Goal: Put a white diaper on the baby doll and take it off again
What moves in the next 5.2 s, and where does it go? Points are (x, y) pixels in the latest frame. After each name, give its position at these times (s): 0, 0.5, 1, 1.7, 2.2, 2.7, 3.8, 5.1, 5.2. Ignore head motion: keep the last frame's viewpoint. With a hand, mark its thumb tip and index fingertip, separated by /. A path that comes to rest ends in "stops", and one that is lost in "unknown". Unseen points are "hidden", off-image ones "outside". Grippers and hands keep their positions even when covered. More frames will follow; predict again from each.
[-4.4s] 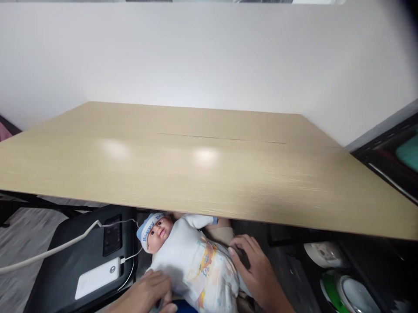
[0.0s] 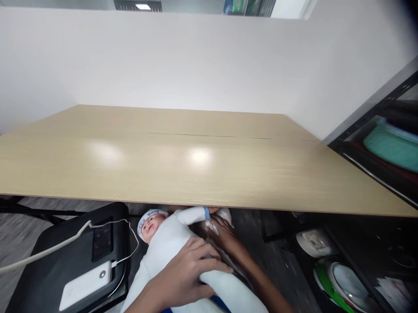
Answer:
baby doll in white outfit: (184, 263) (184, 263) (183, 262) (181, 268) (179, 276) (195, 295) (209, 205) (205, 172) (206, 170)
white diaper: (220, 228) (223, 238) (223, 247) stops
left hand: (221, 292)/(234, 272) (223, 296)/(233, 271) (228, 301)/(233, 270) (186, 291)/(193, 266) (152, 290)/(150, 266) unknown
right hand: (208, 227)/(207, 220) (224, 212)/(221, 208) unknown

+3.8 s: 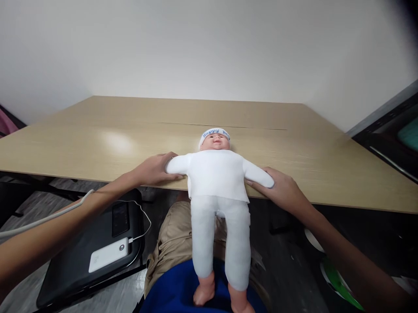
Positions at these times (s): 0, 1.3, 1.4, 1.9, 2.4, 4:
baby doll in white outfit: (219, 193) (216, 163) (216, 160) (219, 150) (218, 142) (213, 123)
left hand: (183, 176)/(179, 161) (186, 153)/(177, 148) (186, 152)/(177, 147) (188, 143)/(180, 138) (190, 135)/(183, 130) (185, 122)/(181, 114)
right hand: (249, 180)/(255, 178) (242, 156)/(249, 156) (242, 155)/(249, 154) (239, 142)/(244, 141) (236, 136)/(241, 132) (236, 124)/(239, 122)

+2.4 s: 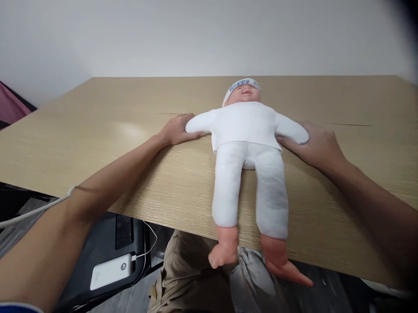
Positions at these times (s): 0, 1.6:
baby doll in white outfit: (247, 145) (240, 114)
left hand: (205, 135)/(197, 125) (199, 114)/(195, 101)
right hand: (279, 137)/(286, 129) (279, 115)/(281, 112)

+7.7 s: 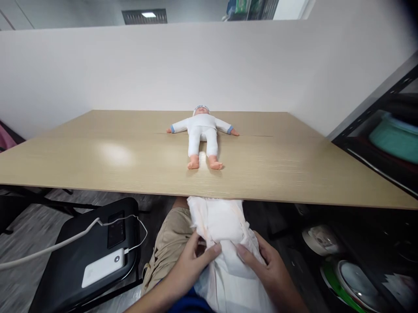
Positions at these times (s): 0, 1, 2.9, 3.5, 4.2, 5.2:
baby doll in white outfit: (202, 130) (202, 130) (202, 130) (202, 130) (203, 127) (209, 116)
white diaper: (225, 248) (200, 199) (203, 199) (198, 188) (201, 187) (199, 153)
right hand: (235, 240)/(232, 239) (197, 189)/(196, 174) (192, 192)/(191, 174) (191, 192)/(191, 175) (192, 186)/(192, 170) unknown

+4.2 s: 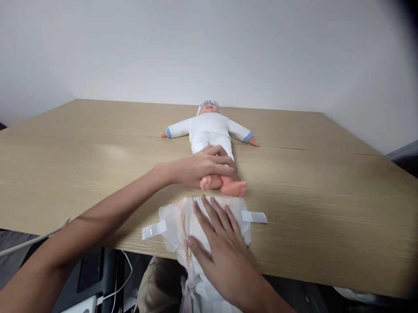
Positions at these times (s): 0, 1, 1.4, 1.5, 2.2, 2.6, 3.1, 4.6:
baby doll in white outfit: (211, 136) (221, 122) (209, 125) (207, 128) (208, 136) stops
white diaper: (202, 248) (203, 184) (203, 164) (205, 165) (205, 165) (205, 165) (205, 162) (204, 153)
left hand: (221, 180)/(234, 183) (224, 138)/(233, 122) (220, 147)/(228, 132) (219, 154)/(226, 139) (179, 170)/(186, 164) (170, 174)/(187, 176) (194, 173)/(192, 168) (196, 130)/(182, 146)

